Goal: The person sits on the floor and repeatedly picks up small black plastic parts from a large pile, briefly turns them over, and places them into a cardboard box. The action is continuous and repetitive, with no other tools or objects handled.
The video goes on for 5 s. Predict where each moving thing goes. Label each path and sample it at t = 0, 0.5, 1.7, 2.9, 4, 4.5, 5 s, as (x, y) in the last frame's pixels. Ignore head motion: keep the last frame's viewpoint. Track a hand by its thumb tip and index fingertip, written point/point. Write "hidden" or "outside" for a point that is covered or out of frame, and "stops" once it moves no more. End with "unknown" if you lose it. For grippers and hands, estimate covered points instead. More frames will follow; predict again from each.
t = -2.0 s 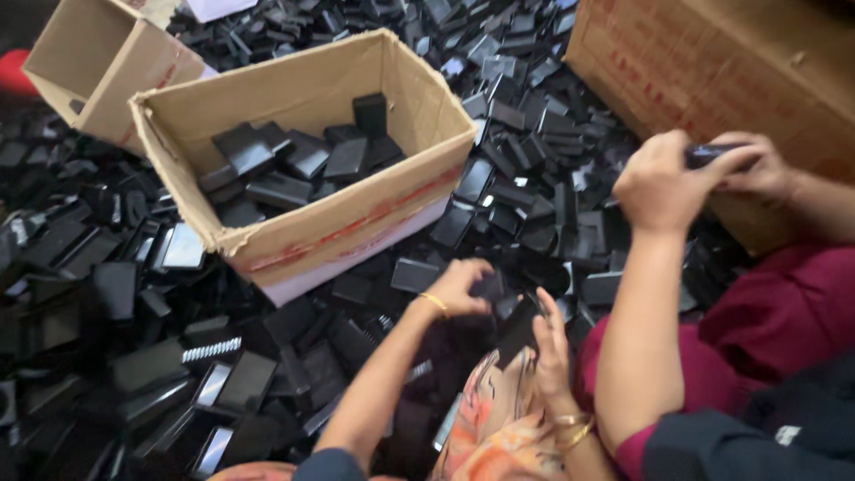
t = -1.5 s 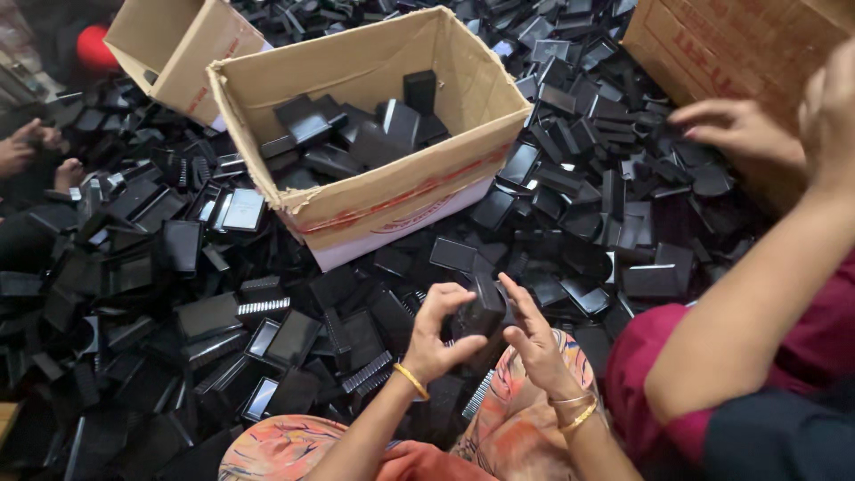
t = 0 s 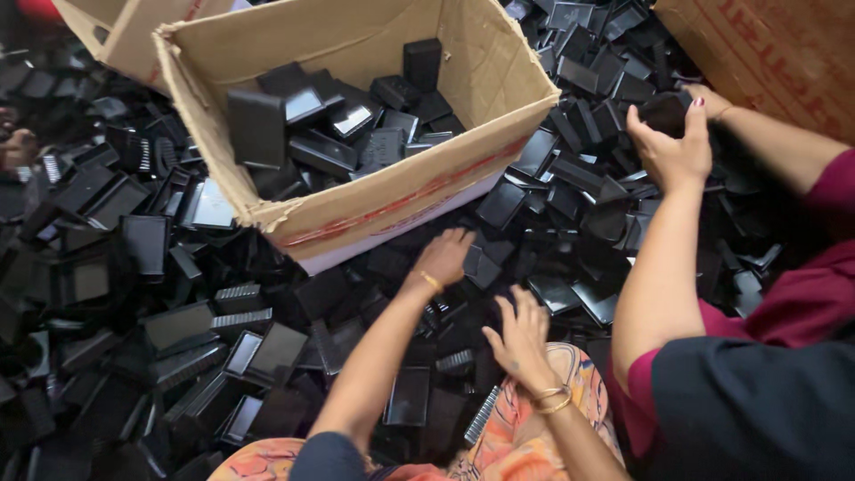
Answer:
black plastic case: hidden hidden (447, 391) (454, 376) (338, 133) stops
left hand: (464, 259)/(479, 229) (451, 245)/(459, 224) (467, 390)/(456, 347) (444, 379)/(431, 343) (427, 260)/(422, 242) (284, 364)/(329, 326) (304, 371)/(339, 341)
right hand: (484, 334)/(497, 306) (488, 333)/(498, 320) (469, 381)/(472, 308) (492, 345)/(487, 306) (458, 361)/(474, 341) (490, 320)/(499, 284) (482, 297)/(484, 264)

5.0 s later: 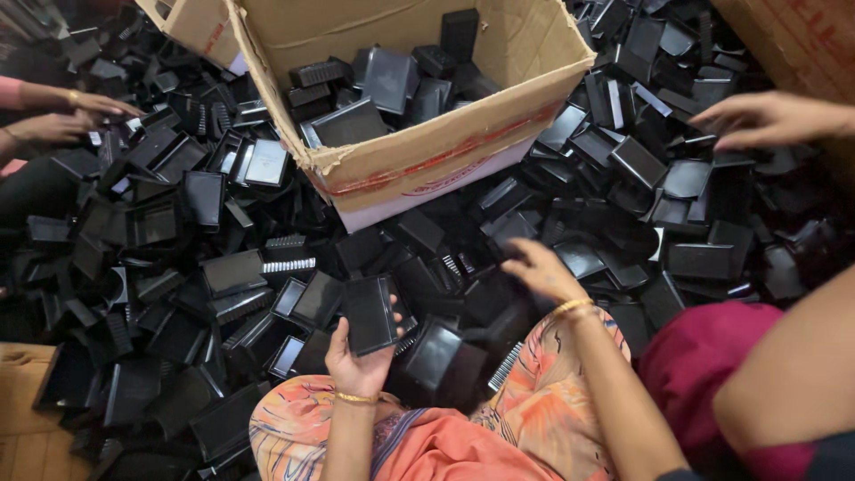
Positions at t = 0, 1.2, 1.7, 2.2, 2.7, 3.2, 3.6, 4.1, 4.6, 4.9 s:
black plastic case: (369, 315) (456, 319) (459, 321) (480, 313) (402, 95) stops
black plastic case: hidden hidden hidden hidden hidden (424, 265) (439, 318) (445, 341) (449, 324) (445, 294)
left hand: (340, 320)/(372, 296) (471, 348)/(443, 305) (479, 354)/(460, 309) (452, 341)/(453, 306) (442, 262)/(453, 241) (405, 284)/(407, 261) (441, 332)/(435, 296) (459, 381)/(445, 324) (441, 351)/(432, 316) (407, 308)/(418, 273)
right hand: (507, 265)/(509, 234) (508, 277)/(471, 266) (522, 273)/(469, 266) (540, 263)/(491, 293) (530, 271)/(530, 243) (479, 317)/(486, 280) (454, 360)/(457, 292) (479, 336)/(485, 265) (479, 324)/(468, 285) (471, 310)/(471, 273)

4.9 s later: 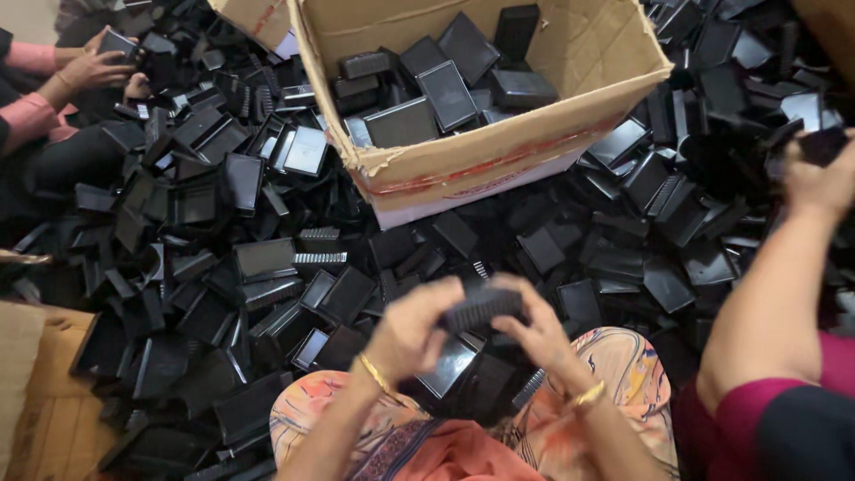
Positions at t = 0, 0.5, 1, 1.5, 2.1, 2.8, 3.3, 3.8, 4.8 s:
black plastic case: (481, 309) (415, 72) (415, 72) (415, 72) (415, 72) hidden hidden hidden hidden
black plastic case: hidden hidden (541, 248) (492, 311) (489, 329) (502, 312) (499, 279) (438, 93) (438, 93)
left hand: (438, 316)/(453, 283) (511, 234)/(519, 218) (526, 235)/(518, 225) (510, 345)/(489, 274) (512, 372)/(482, 307) (508, 366)/(491, 305) (448, 287)/(460, 266) (476, 248)/(493, 226) (437, 326)/(402, 285)
right hand: (499, 322)/(502, 283) (503, 281)/(518, 272) (525, 269)/(555, 235) (497, 343)/(501, 285) (502, 366)/(503, 298) (526, 319)/(524, 269) (518, 306)/(536, 265) (466, 299)/(481, 274) (485, 258)/(493, 258)

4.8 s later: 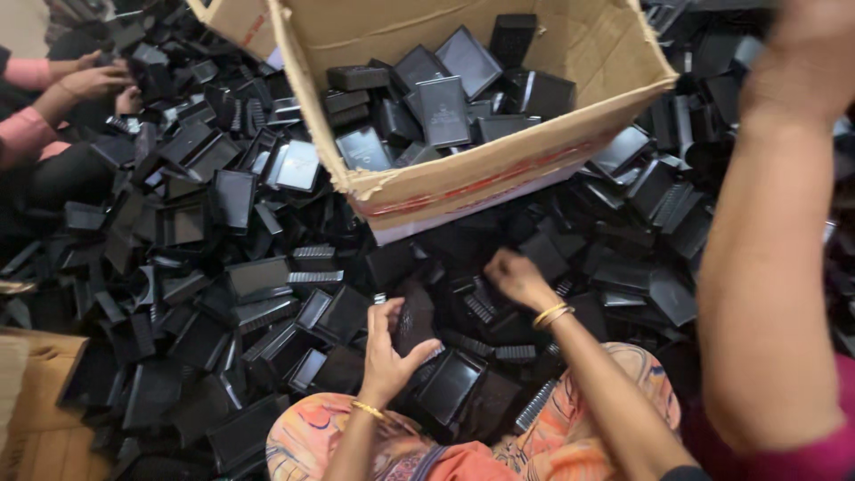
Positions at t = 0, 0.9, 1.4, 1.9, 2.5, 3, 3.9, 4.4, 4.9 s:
black plastic case: (414, 318) (404, 306) (455, 318) (410, 348) (414, 346) (461, 349) (401, 134) (466, 92) (466, 92)
left hand: (437, 342)/(400, 300) (419, 325)/(392, 290) (466, 365)/(437, 319) (428, 378)/(395, 340) (436, 389)/(400, 345) (469, 417)/(444, 359) (364, 208)/(372, 173) (416, 287)/(406, 276) (365, 232)/(358, 212)
right hand: (485, 269)/(493, 268) (488, 294)/(479, 269) (471, 344)/(459, 308) (509, 339)/(477, 313) (478, 355)/(461, 300) (483, 380)/(489, 297) (482, 306)/(492, 271) (435, 324)/(440, 299) (457, 326)/(478, 300)

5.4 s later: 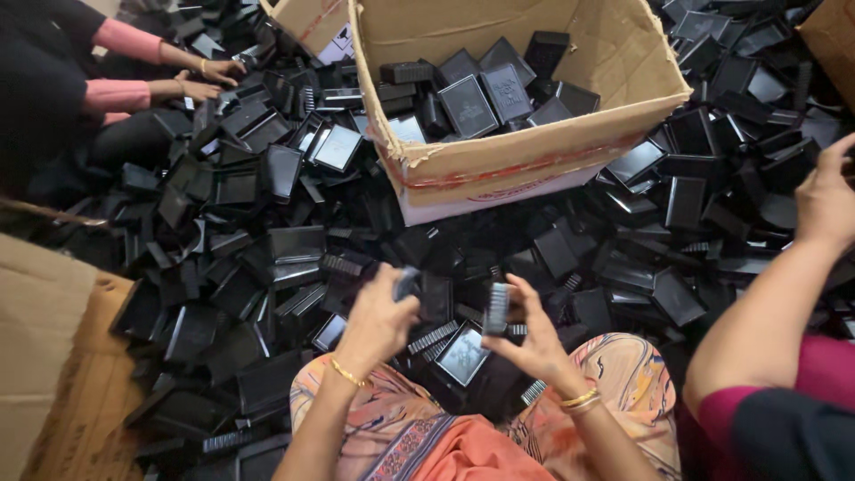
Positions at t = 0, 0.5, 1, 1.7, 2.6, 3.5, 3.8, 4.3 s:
black plastic case: (497, 309) (483, 329) (490, 330) (492, 320) hidden hidden hidden hidden
black plastic case: hidden hidden hidden hidden (515, 342) (494, 350) (486, 342) (490, 349)
left hand: (414, 318)/(413, 308) (491, 366)/(486, 344) (490, 373)/(482, 322) (471, 346)/(466, 309) (420, 369)/(429, 355) (491, 385)/(478, 340) (491, 388)/(471, 339) (488, 394)/(480, 335)
right hand: (489, 341)/(510, 279) (481, 370)/(482, 302) (496, 367)/(508, 288) (507, 324)/(508, 294) (524, 369)/(524, 322) (509, 374)/(528, 307) (502, 373)/(525, 305) (509, 355)/(528, 297)

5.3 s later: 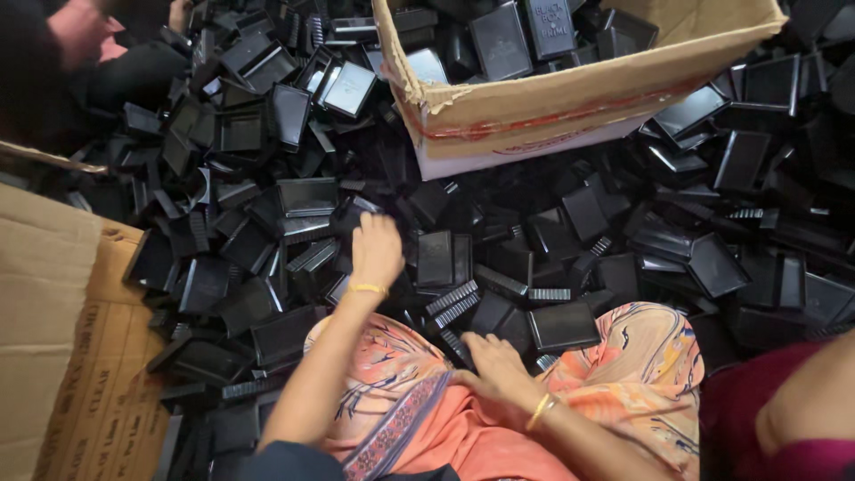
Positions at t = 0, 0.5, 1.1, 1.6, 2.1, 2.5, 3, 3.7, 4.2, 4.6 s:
black plastic case: hidden (463, 378) (484, 365) (538, 321) (512, 323) (512, 317) outside stops
black plastic case: hidden hidden hidden hidden hidden hidden hidden hidden (535, 258) (558, 278)
left hand: (398, 237)/(392, 218) (318, 228)/(300, 225) (385, 154)/(378, 156) (391, 181)/(370, 177) (519, 374)/(514, 315) (488, 336)/(482, 300) (525, 142)/(538, 113) (543, 243)/(537, 222) (510, 256)/(509, 238) (535, 289)/(537, 265)
right hand: (460, 377)/(468, 345) (456, 403)/(470, 375) (487, 394)/(476, 343) (560, 318)/(563, 280) (533, 342)/(546, 278) (531, 318)/(536, 284) (555, 232)/(567, 215) (612, 229)/(659, 199) (573, 255)/(562, 230) (614, 271)/(589, 217)

